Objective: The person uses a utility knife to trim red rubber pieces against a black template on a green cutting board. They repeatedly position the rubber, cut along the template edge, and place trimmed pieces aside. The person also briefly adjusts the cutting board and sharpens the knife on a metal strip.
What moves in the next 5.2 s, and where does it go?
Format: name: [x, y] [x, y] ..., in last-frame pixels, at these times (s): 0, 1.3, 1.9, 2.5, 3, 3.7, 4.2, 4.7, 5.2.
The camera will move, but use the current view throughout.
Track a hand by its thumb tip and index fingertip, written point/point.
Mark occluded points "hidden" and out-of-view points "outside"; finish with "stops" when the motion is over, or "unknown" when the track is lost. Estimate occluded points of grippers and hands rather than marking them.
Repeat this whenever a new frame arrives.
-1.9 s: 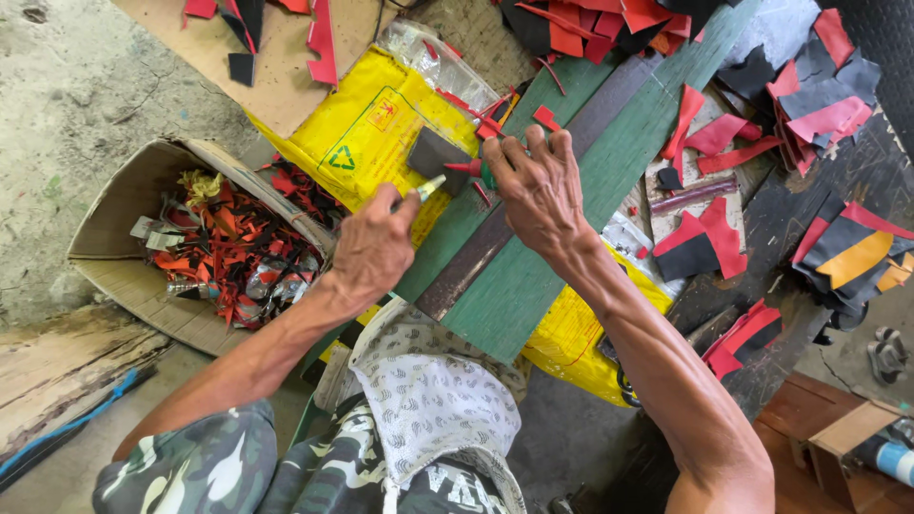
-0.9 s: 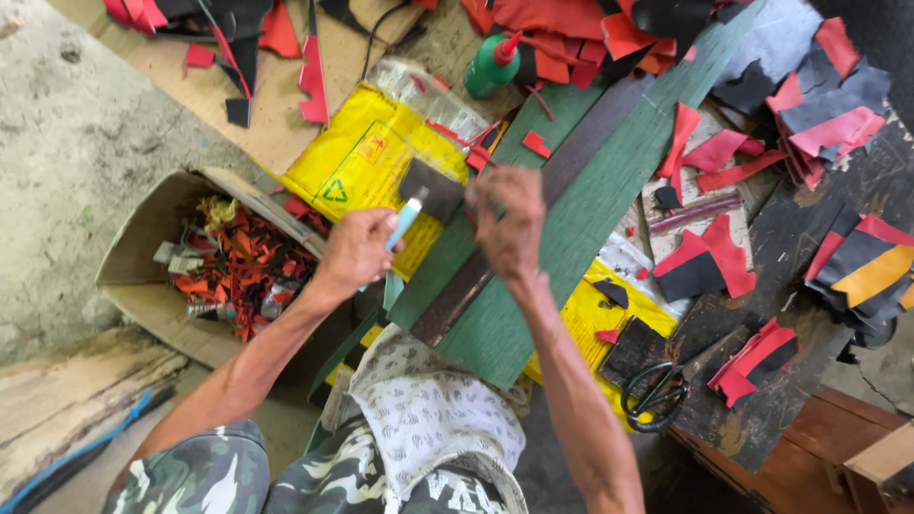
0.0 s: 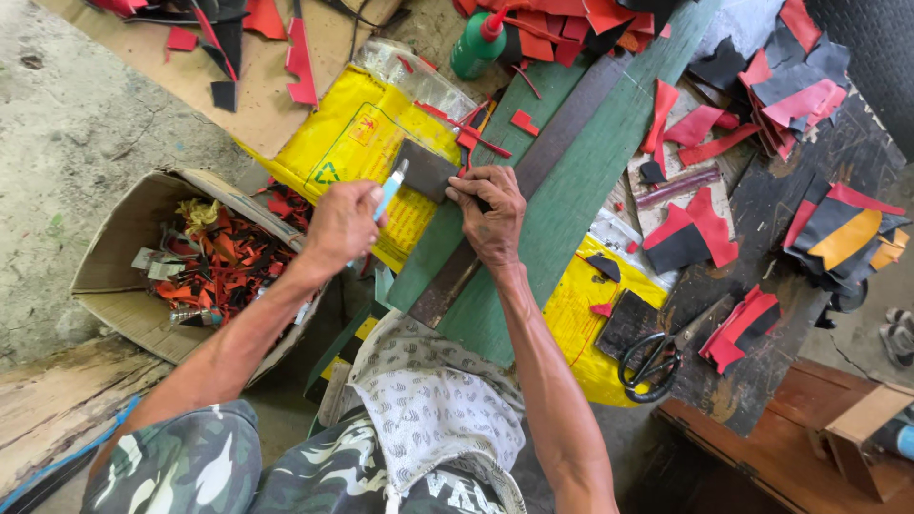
light blue utility knife: [388, 193] [334, 243] [385, 229] [636, 201] [636, 203] [642, 204] stops
red rubber piece with black template: [690, 234] [690, 234] [662, 248] stops
left hand: [388, 199]/[389, 227] [353, 247]/[334, 266] [422, 244]/[403, 232] [636, 227]/[620, 214] [640, 227]/[630, 218] [644, 228]/[631, 220] [640, 229]/[627, 221] [650, 232]/[632, 224] [635, 231]/[630, 218]
right hand: [449, 191]/[455, 181] [599, 250]/[608, 237] [694, 256]/[708, 257] [696, 271]/[706, 259] [694, 262]/[699, 250] [681, 260]/[698, 245] stops

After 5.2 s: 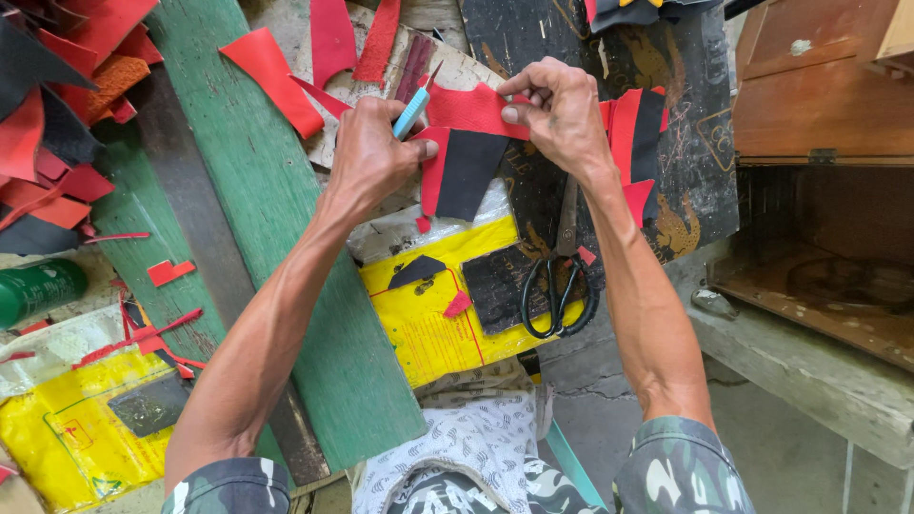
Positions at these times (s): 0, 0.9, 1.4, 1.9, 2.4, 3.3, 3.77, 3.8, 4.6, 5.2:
light blue utility knife: [411, 111] [414, 107] [416, 116] [423, 99] [391, 85] [280, 458] [300, 442] [299, 443] [306, 427] [303, 420]
red rubber piece with black template: [466, 143] [465, 141] [459, 142] [464, 142] [458, 140] [452, 133] [322, 263] [324, 262] [345, 230] [354, 228]
long dark metal strip: [217, 260] [217, 260] [217, 260] [217, 260] [217, 260] [217, 260] [217, 260] [217, 260] [246, 269] [248, 268]
left hand: [429, 147]/[415, 135] [435, 139]/[413, 137] [434, 134]/[409, 141] [433, 116]/[429, 104] [401, 99]/[385, 69] [307, 446]/[292, 460] [329, 431]/[318, 433] [327, 432]/[317, 434] [335, 419]/[298, 427] [333, 413]/[292, 417]
right hand: [504, 114]/[503, 89] [508, 116]/[488, 88] [456, 169]/[450, 108] [452, 166]/[476, 111] [455, 169]/[456, 101] [471, 106]/[478, 76] [344, 226]/[326, 188] [354, 230]/[335, 190] [395, 187]/[389, 162] [397, 193]/[391, 161]

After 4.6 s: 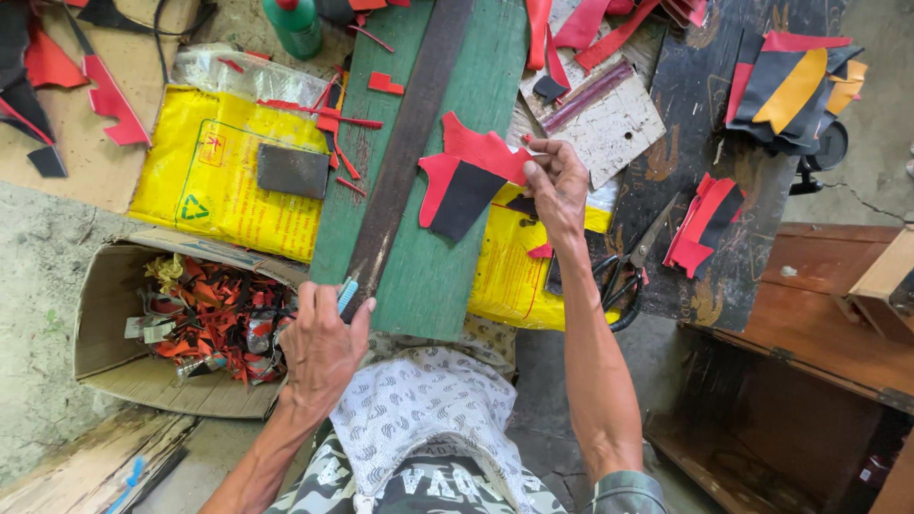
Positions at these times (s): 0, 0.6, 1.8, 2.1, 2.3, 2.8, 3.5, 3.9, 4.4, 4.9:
light blue utility knife: [346, 297] [345, 290] [365, 308] [367, 310] stops
long dark metal strip: [408, 140] [406, 142] [435, 160] [437, 163] [437, 165] [440, 169] stops
left hand: [373, 305]/[338, 294] [373, 301]/[337, 283] [388, 305]/[383, 322] [389, 306]/[386, 324] stops
right hand: [525, 164]/[531, 145] [526, 168]/[536, 145] [498, 139]/[503, 119] [497, 136]/[505, 117] [498, 137]/[508, 119] [500, 140]/[510, 124] [499, 142]/[511, 127] [502, 144]/[512, 129] [471, 162]/[474, 126] [428, 220]/[441, 129]

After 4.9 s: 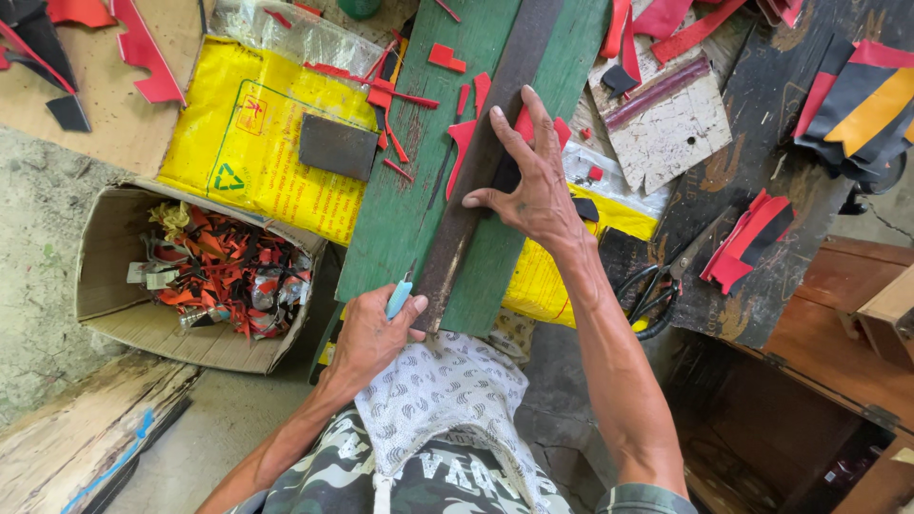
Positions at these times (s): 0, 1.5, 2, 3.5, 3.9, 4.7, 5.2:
light blue utility knife: [398, 297] [472, 115] [470, 119] [424, 240] [469, 111] [468, 120] [457, 153]
left hand: [424, 298]/[415, 312] [475, 126]/[478, 115] [471, 127]/[462, 140] [423, 249]/[422, 245] [468, 119]/[468, 99] [461, 137]/[465, 119] [450, 174]/[455, 154]

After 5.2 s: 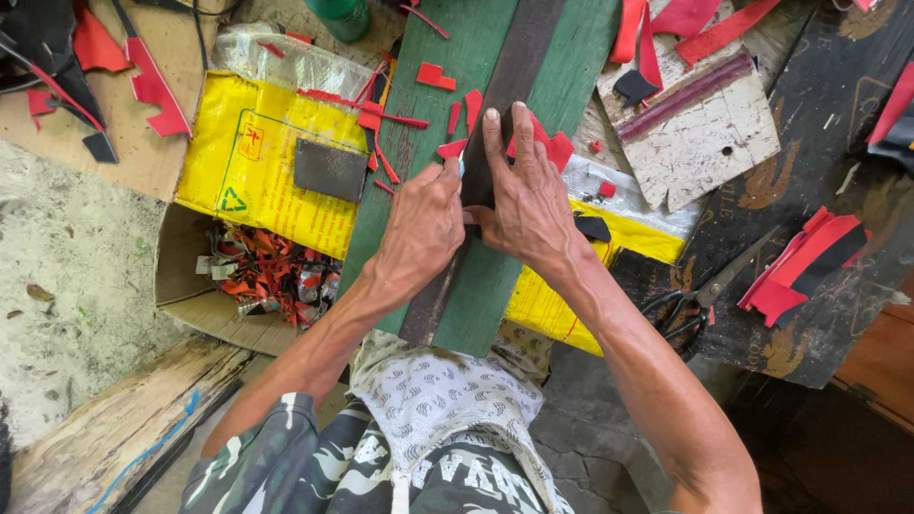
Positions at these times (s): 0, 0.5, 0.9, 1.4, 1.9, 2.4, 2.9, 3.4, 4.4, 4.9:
light blue utility knife: [460, 167] [445, 210] [432, 249] [472, 125] [473, 125] [466, 149] [438, 230] [419, 233] [457, 78] [444, 53]
left hand: [453, 189]/[458, 169] [438, 237]/[442, 209] [425, 273]/[428, 243] [470, 137]/[473, 117] [472, 140]/[471, 135] [459, 172]/[462, 152] [432, 248]/[437, 217] [423, 246]/[420, 222] [473, 89]/[453, 99] [462, 72]/[440, 67]

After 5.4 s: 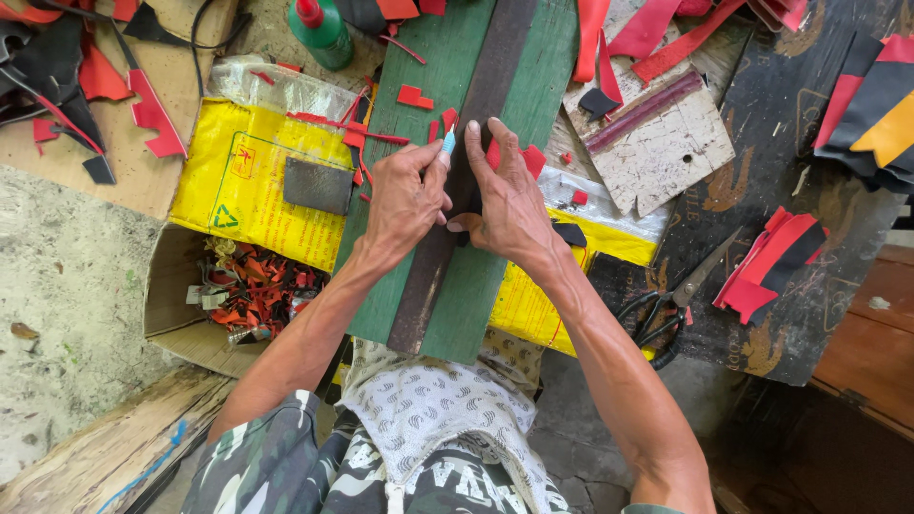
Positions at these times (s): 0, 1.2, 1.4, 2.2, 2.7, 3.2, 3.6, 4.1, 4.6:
light blue utility knife: [448, 143] [440, 180] [441, 178] [449, 149] [451, 150] [440, 181] [436, 191] [411, 263] [413, 153]
left hand: [447, 155]/[453, 141] [436, 189]/[436, 190] [438, 190]/[439, 184] [447, 158]/[446, 157] [448, 161]/[445, 166] [437, 192]/[439, 186] [435, 204]/[434, 206] [405, 270]/[411, 253] [428, 160]/[413, 171]
right hand: [454, 234]/[474, 122] [455, 233]/[475, 122] [455, 232]/[474, 121] [456, 234]/[472, 123] [460, 231]/[474, 121] [456, 229]/[475, 120] [456, 229]/[475, 121] [457, 225]/[477, 120] [455, 214]/[479, 118]

